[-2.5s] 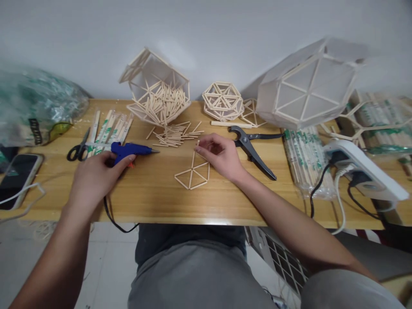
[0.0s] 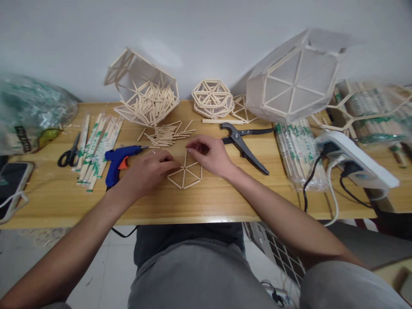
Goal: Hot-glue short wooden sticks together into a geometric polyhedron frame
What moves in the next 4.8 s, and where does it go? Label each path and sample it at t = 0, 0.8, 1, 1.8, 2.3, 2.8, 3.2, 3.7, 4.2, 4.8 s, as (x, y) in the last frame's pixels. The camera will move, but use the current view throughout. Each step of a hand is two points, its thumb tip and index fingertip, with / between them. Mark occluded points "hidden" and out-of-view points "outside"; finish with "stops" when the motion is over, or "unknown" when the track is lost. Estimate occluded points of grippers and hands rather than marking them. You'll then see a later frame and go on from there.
blue hot glue gun: (118, 158) (118, 158) (118, 158) (108, 151) (135, 137) (131, 132) (128, 135) (137, 138) stops
left hand: (170, 168)/(179, 168) (171, 166)/(177, 161) (117, 165)/(116, 164) (109, 168)/(110, 169) (141, 146)/(146, 148) (141, 136)/(147, 144) (140, 136)/(145, 151) (151, 141)/(150, 153) stops
right hand: (188, 152)/(186, 151) (189, 150)/(187, 151) (190, 151)/(187, 151) (190, 148)/(188, 148) (191, 146)/(188, 145) (190, 143)/(186, 142) (184, 139)/(182, 142) (193, 137)/(186, 134) (187, 143)/(186, 144) (185, 145)/(184, 145)

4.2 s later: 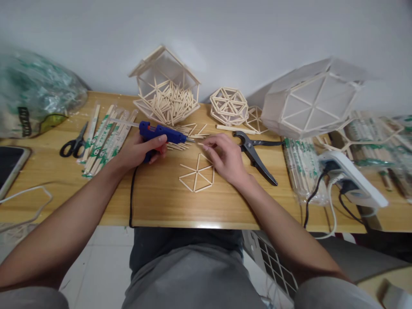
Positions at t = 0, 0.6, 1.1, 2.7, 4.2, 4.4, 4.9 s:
blue hot glue gun: (158, 135) (161, 136) (161, 136) (144, 124) hidden (137, 118) (136, 119)
short wooden stick: (203, 145) (203, 146) (204, 147) (186, 164) (179, 171) stops
left hand: (169, 137)/(164, 152) (170, 139)/(162, 154) (171, 140)/(161, 154) (154, 120)/(156, 139) unknown
right hand: (203, 147)/(201, 148) (201, 148)/(200, 149) (201, 148)/(200, 149) (187, 165)/(185, 155) (179, 169)/(178, 174) stops

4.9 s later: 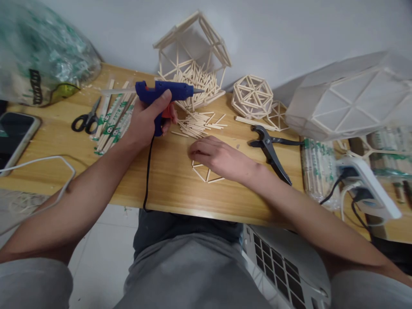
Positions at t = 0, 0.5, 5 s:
blue hot glue gun: (162, 95) (161, 94) (174, 124)
left hand: (172, 89)/(171, 117) (169, 88)/(170, 116) (186, 144)/(177, 142)
right hand: (194, 159)/(193, 164) (202, 158)/(189, 159) (203, 154)/(203, 153)

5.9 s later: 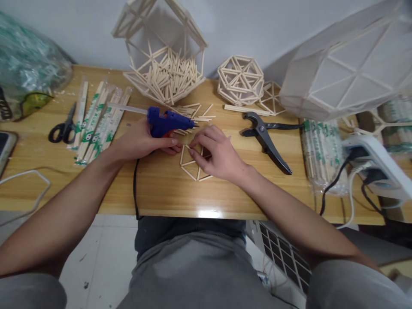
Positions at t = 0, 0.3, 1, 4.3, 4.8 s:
right hand: (192, 150)/(191, 151) (192, 151)/(191, 152) (205, 145)/(199, 148) (194, 151)/(190, 154) (194, 151)/(190, 154)

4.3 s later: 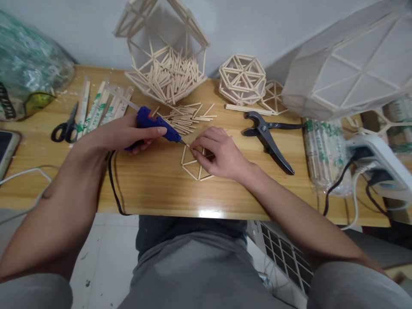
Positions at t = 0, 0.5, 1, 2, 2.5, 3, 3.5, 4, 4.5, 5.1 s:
blue hot glue gun: hidden hidden (152, 128) (154, 126) (153, 126) (159, 116) (172, 125) (174, 126) stops
right hand: (195, 151)/(192, 153) (195, 151)/(191, 153) (195, 151)/(191, 153) (196, 150)/(191, 153) (195, 151)/(192, 153) (191, 165)/(191, 156) stops

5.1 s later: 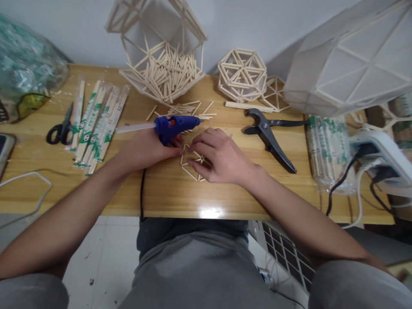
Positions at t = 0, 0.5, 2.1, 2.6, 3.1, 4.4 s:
blue hot glue gun: (173, 127) (174, 128) (148, 112) (133, 171) (142, 174) hidden
left hand: (186, 152)/(178, 146) (184, 151)/(178, 146) (167, 118)/(157, 134) (140, 176)/(139, 185) (150, 179)/(147, 183) unknown
right hand: (190, 162)/(189, 158) (190, 162)/(189, 157) (205, 142)/(204, 145) (203, 143)/(200, 144) stops

